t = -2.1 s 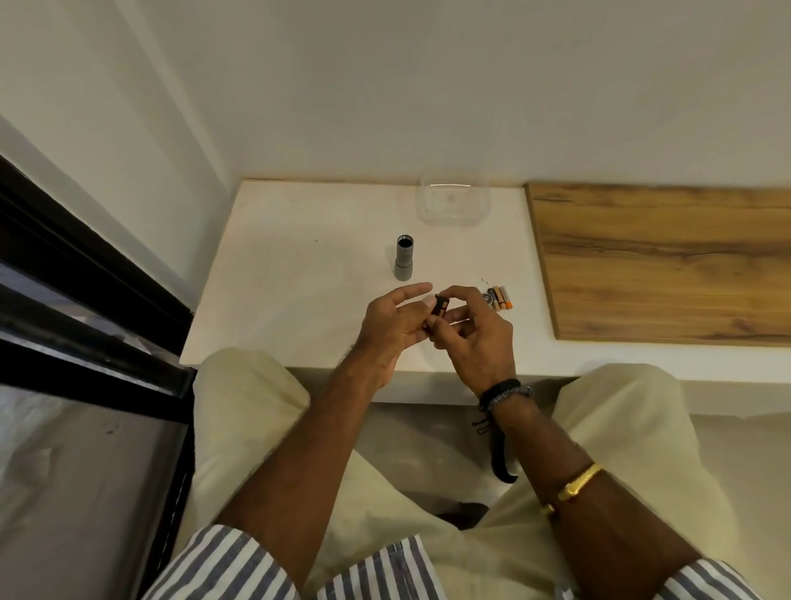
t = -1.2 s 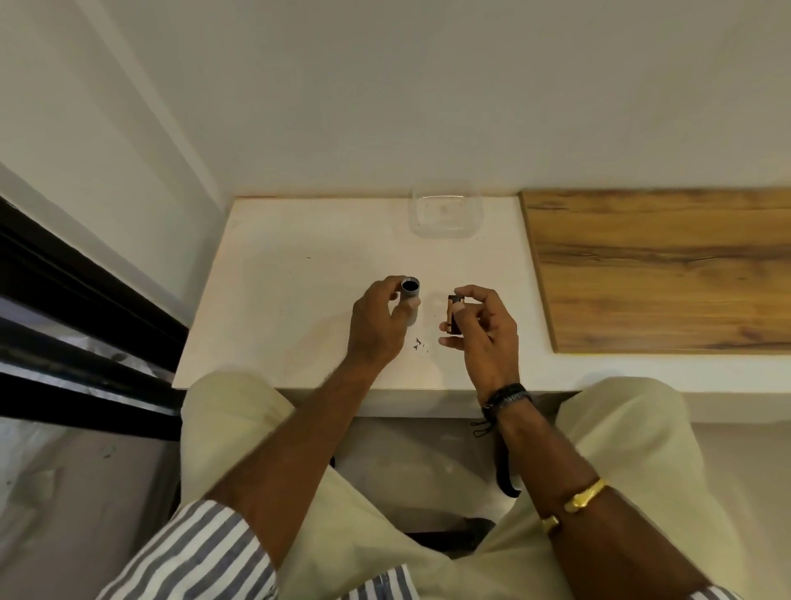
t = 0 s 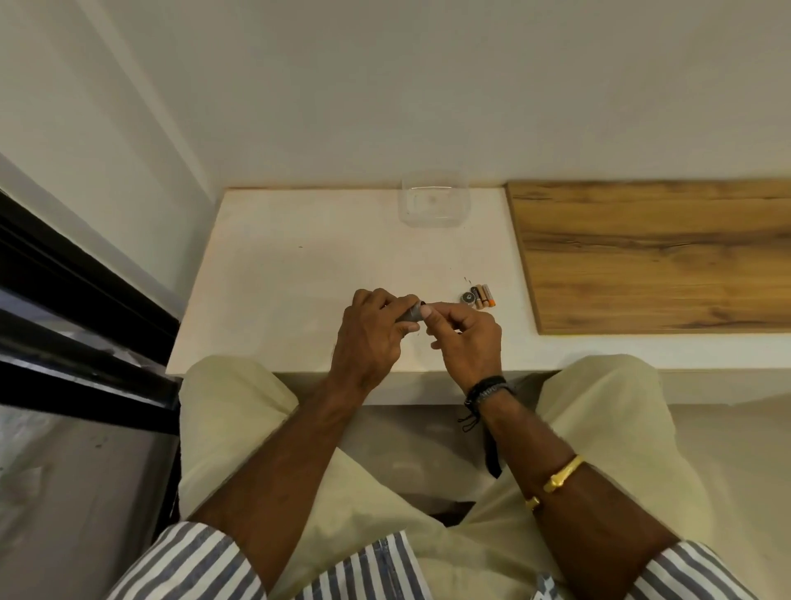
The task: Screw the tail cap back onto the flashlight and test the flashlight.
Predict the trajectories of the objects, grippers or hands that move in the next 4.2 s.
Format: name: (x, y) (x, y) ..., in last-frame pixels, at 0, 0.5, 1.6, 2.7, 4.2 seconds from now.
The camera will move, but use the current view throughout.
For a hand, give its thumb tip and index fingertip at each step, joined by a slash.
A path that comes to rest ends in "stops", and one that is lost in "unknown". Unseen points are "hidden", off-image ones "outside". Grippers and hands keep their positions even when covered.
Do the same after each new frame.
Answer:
silver flashlight tail cap: (467, 298) (468, 298) (435, 305) (430, 317) hidden
right hand: (426, 307)/(424, 308) (465, 306)/(471, 287) (434, 312)/(436, 293) (429, 317)/(434, 307) (428, 304)/(440, 330)

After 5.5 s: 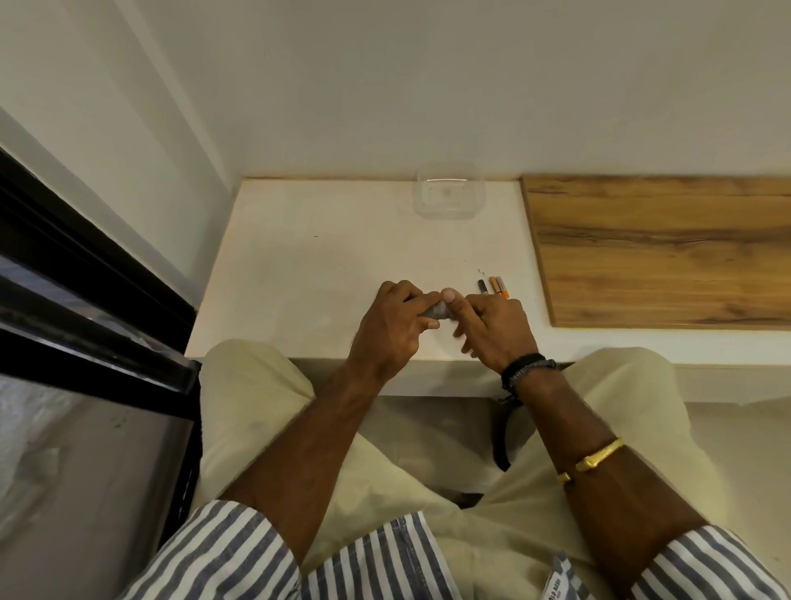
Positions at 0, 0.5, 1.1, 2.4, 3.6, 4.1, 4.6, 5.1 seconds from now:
silver flashlight: (431, 310) (432, 310) (430, 309) (433, 313) (437, 318) (433, 304) (477, 294) (471, 293)
silver flashlight tail cap: hidden (449, 309) hidden hidden hidden (456, 294) (513, 284) (506, 282)
left hand: (428, 317)/(435, 295) (428, 316)/(433, 297) (425, 316)/(430, 294) (432, 322)/(437, 299) (436, 324)/(445, 318) (439, 308)/(426, 280) (344, 267)/(395, 277) (342, 259)/(390, 275)
right hand: (446, 291)/(452, 317) (448, 292)/(451, 316) (442, 300)/(448, 300) (452, 292)/(457, 326) (454, 293)/(465, 329) (441, 294)/(436, 294) (508, 276)/(494, 276) (505, 277)/(489, 275)

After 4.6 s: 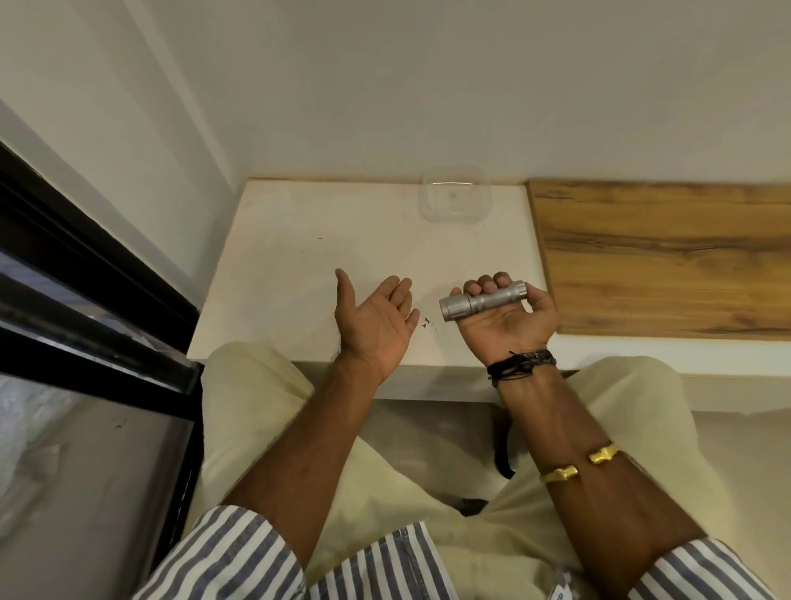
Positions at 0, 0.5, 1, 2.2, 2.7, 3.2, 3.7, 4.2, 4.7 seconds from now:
silver flashlight: (483, 301) (477, 300) (479, 301) (487, 264) (495, 271) (501, 294) (491, 302) (487, 304) (451, 302)
silver flashlight tail cap: (520, 291) (513, 289) (517, 293) (507, 278) (510, 275) (540, 288) (529, 289) (525, 294) (469, 282)
left hand: (349, 270)/(400, 281) (348, 263)/(395, 279) (350, 265)/(394, 278) (329, 263)/(373, 269) (326, 261)/(371, 269) (337, 261)/(382, 273) (360, 264)/(405, 281) (360, 269)/(402, 280) (430, 290)/(425, 275)
right hand: (515, 283)/(501, 283) (513, 284)/(496, 281) (514, 287)/(500, 285) (472, 269)/(490, 248) (478, 268)/(488, 259) (513, 276)/(511, 275) (528, 283)/(504, 284) (521, 289)/(503, 290) (440, 299)/(445, 277)

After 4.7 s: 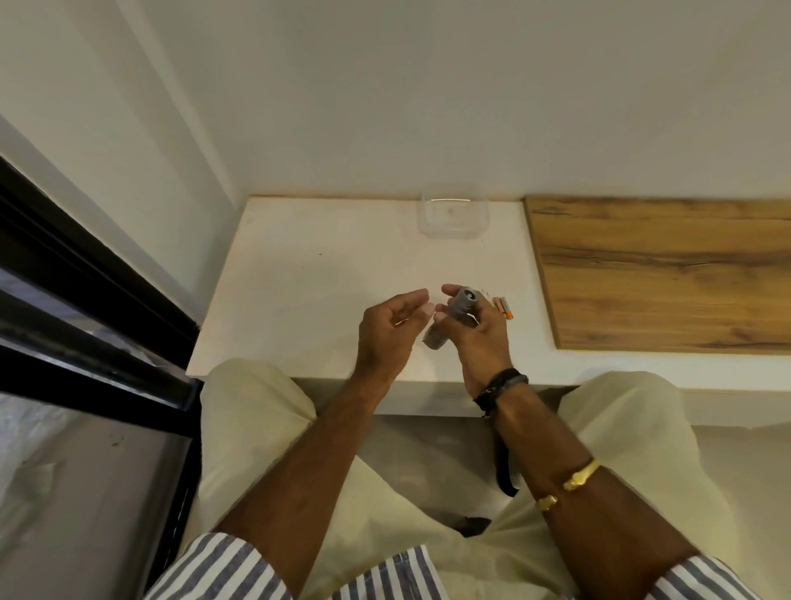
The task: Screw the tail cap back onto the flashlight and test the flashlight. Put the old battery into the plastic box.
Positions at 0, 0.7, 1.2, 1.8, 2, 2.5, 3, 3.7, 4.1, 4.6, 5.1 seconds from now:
silver flashlight: (450, 318) (395, 239) (371, 193) (368, 184) stops
silver flashlight tail cap: (467, 298) (396, 217) (371, 172) (367, 164) stops
bunch of old batteries: (502, 308) (502, 308) (502, 308) (502, 308) (502, 308) (502, 308) (502, 308) (492, 306) (484, 298) (465, 231) (451, 207)
left hand: (429, 307)/(424, 291) (399, 226)/(394, 209) (376, 178)/(370, 166) (369, 171)/(363, 159) (368, 171)/(362, 162) (379, 192)/(375, 189) (484, 298)/(472, 292) (486, 316)/(487, 305) (480, 302)/(475, 289) (460, 237)/(453, 230) (427, 208)/(420, 206)
right hand: (439, 315)/(444, 293) (394, 235)/(403, 226) (372, 190)/(376, 179) (369, 182)/(372, 172) (370, 186)/(374, 174) (406, 201)/(410, 194) (513, 296)/(508, 286) (494, 312)/(496, 303) (480, 308)/(481, 296) (460, 248)/(462, 235) (458, 210)/(452, 205)

